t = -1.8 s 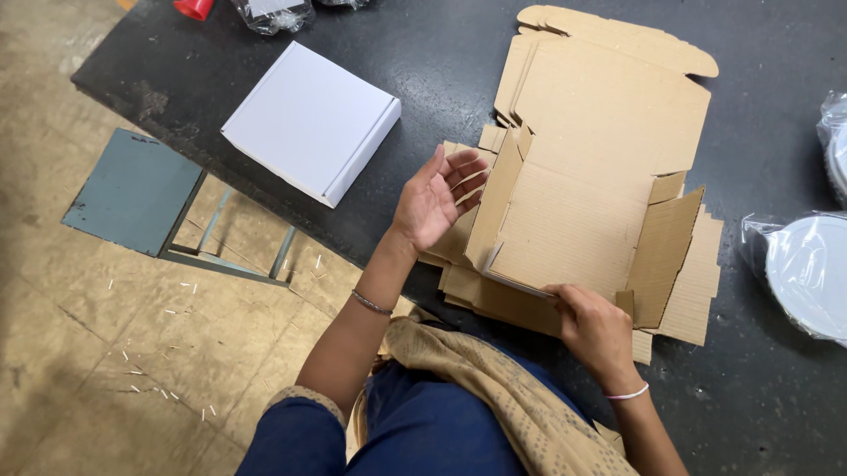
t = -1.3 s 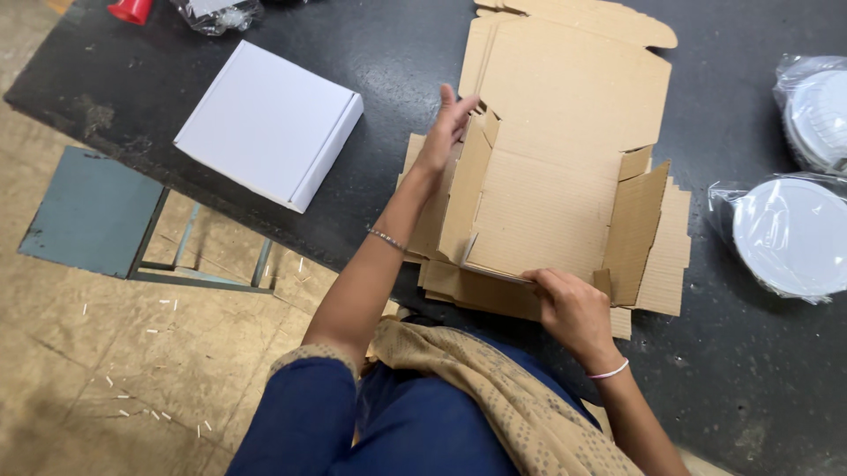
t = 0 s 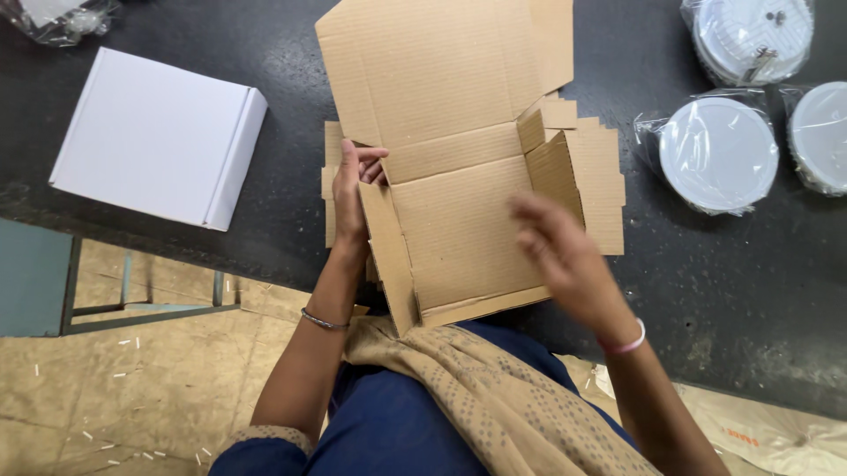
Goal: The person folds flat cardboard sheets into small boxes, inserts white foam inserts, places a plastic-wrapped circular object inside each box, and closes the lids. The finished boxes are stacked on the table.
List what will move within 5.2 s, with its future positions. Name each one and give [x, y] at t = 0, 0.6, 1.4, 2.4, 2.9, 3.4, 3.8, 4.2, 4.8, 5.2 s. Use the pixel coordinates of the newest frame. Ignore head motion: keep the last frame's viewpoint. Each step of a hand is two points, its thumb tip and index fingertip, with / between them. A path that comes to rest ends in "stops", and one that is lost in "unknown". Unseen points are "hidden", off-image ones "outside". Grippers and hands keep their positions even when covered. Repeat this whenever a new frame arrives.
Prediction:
folding cardboard box, white outside: [463, 218] [470, 214] [467, 219] [475, 182] [468, 182] [508, 149] [502, 145] [504, 143] [454, 157] [465, 140]
left hand: [340, 145]/[381, 155] [343, 156]/[382, 166] [370, 213]/[381, 150] [438, 186]/[390, 147] [413, 179]/[374, 136] [462, 272]/[457, 241] [471, 210]/[476, 201] [474, 211]/[472, 205] [382, 123]/[394, 88] [480, 212]/[486, 210]
right hand: [527, 244]/[520, 208] [568, 128]/[560, 135] [505, 302]/[487, 299] [503, 250]/[495, 246] [463, 277]/[472, 236] [520, 241]/[510, 218] [474, 223]/[491, 209] [483, 220]/[492, 215] [504, 220]/[500, 198] [594, 141]/[614, 129]

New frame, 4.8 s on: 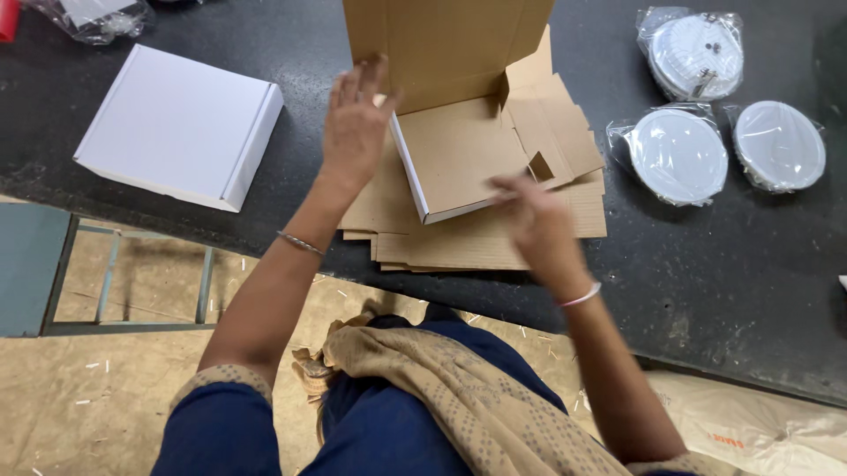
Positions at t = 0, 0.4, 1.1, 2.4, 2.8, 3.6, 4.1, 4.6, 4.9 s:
folding cardboard box, white outside: [457, 148] [462, 142] [433, 144] [424, 144] [427, 136] [420, 133] [422, 139] [426, 150] [441, 156]
left hand: [390, 122]/[402, 91] [477, 204]/[483, 203] [409, 175]/[401, 169] [436, 222]/[423, 220] [429, 209]/[422, 199] [439, 201]/[432, 190] [449, 202]/[436, 201] [476, 228]/[465, 191] [441, 236]/[452, 204]
right hand: [502, 205]/[497, 185] [575, 148]/[591, 138] [495, 277]/[495, 234] [531, 200]/[502, 194] [508, 181]/[490, 179] [475, 193]/[473, 177] [451, 206]/[460, 192] [484, 197]/[488, 176] [602, 171]/[633, 141]

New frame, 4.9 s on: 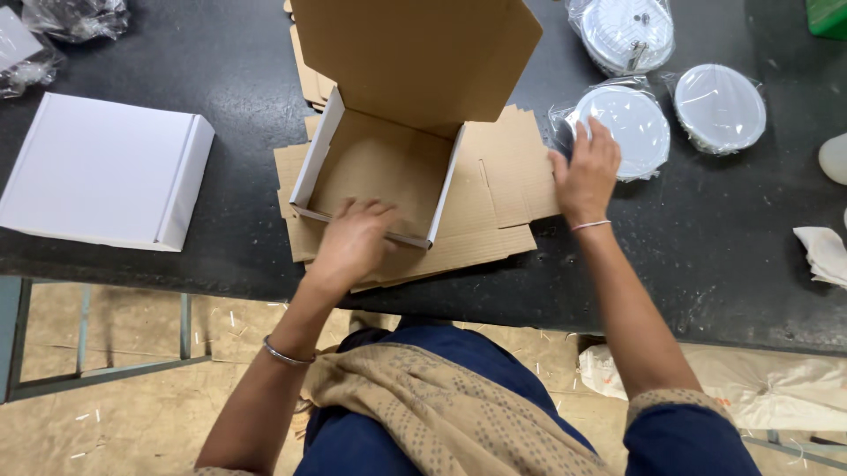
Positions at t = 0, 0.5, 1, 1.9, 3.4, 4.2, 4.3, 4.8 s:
folding cardboard box, white outside: [381, 165] [398, 182] [400, 188] [393, 181] [412, 154] [393, 89] stops
plastic-wrapped white round object: [625, 130] [646, 119] [405, 179] [396, 191] hidden hidden hidden hidden
left hand: [396, 245]/[403, 212] [439, 240]/[439, 224] [318, 177]/[304, 156] [338, 99]/[303, 72] [340, 188]/[309, 133] [302, 10]/[290, 27] outside/[295, 13] outside/[300, 13]
right hand: [553, 155]/[577, 122] [712, 106]/[702, 96] [469, 150]/[461, 133] [476, 93]/[481, 51] [501, 173]/[496, 107] [508, 20]/[502, 10] [504, 13]/[500, 8] [501, 25]/[495, 10]

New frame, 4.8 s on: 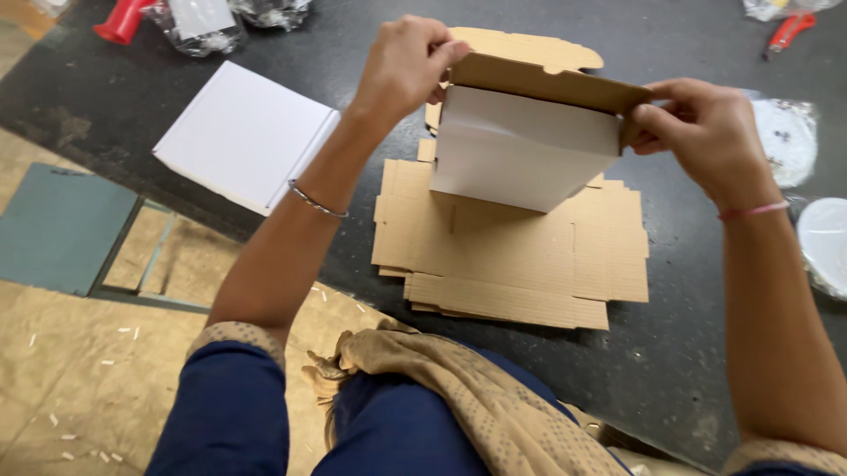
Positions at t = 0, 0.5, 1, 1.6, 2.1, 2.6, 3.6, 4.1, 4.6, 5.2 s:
folding cardboard box, white outside: [523, 139] [527, 138] [528, 135] [525, 133] [527, 141] [529, 132] [527, 130] [535, 155] [532, 155] [521, 154]
left hand: [465, 41]/[458, 53] [466, 46]/[456, 60] [466, 45]/[454, 61] [463, 52]/[449, 63] [451, 145]/[453, 63] [443, 129]/[449, 91] [454, 131]/[443, 111] [627, 112]/[589, 104] [606, 113]/[589, 75] [544, 28]/[519, 0]
right hand: [641, 111]/[639, 94] [641, 113]/[639, 93] [643, 116]/[645, 94] [643, 119]/[644, 99] [608, 173]/[644, 106] [609, 171]/[630, 136] [617, 166]/[628, 151] [614, 173]/[623, 161] [630, 150]/[628, 140] [574, 74]/[581, 52]

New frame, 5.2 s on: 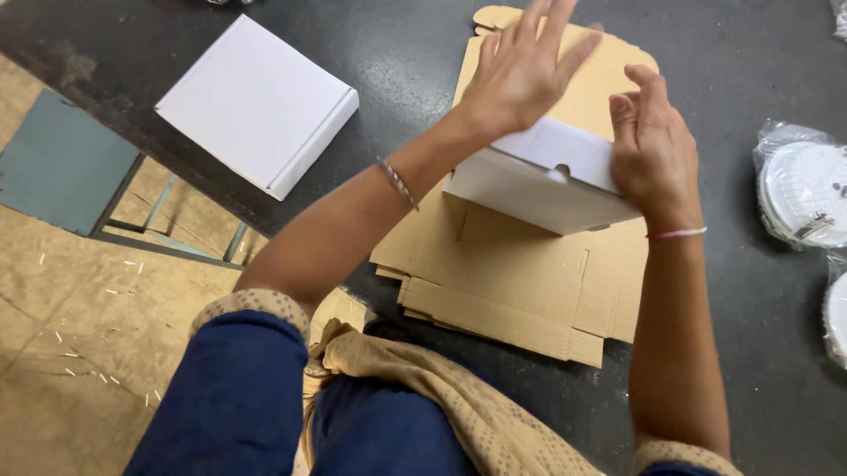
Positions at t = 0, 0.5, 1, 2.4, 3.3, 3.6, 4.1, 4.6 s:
folding cardboard box, white outside: [543, 178] [550, 173] [544, 159] [524, 265] [450, 215] [265, 95] [238, 82] [248, 86]
left hand: [596, 37]/outside [586, 31]/outside [452, 146]/[448, 131] [441, 271]/[463, 260] [390, 260]/[403, 251] [215, 116]/[209, 112] [219, 104]/[173, 103] [225, 106]/[186, 97]
right hand: [618, 96]/[632, 70] [606, 93]/[619, 66] [596, 85]/[603, 98] [599, 270]/[583, 262] [537, 277]/[525, 270] [477, 328]/[471, 331] [471, 340]/[465, 333] [478, 347]/[474, 338]

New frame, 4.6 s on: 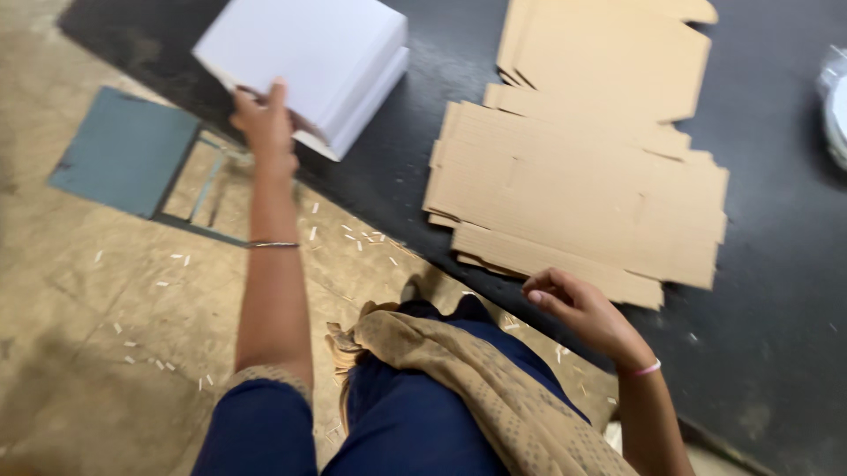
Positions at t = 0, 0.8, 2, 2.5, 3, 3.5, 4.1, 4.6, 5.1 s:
flat die-cut cardboard sheet: [585, 152] [585, 152] [572, 150] [590, 130] [572, 158] [576, 151] [564, 156] [557, 164] [558, 173]
left hand: [277, 78]/[239, 75] [443, 211]/[423, 190] [460, 204]/[460, 192] [546, 256]/[528, 193] [496, 124]/[504, 129] [511, 147]/[491, 114] [535, 158]/[535, 142] [491, 100]/[507, 129] [415, 141]/[432, 148]
right hand: [535, 296]/[530, 290] [666, 273]/[708, 263] [643, 254]/[645, 234] [550, 248]/[596, 205] [662, 174]/[635, 169] [614, 192]/[649, 170] [598, 179]/[613, 161] [664, 149]/[629, 163] [701, 214]/[676, 209]

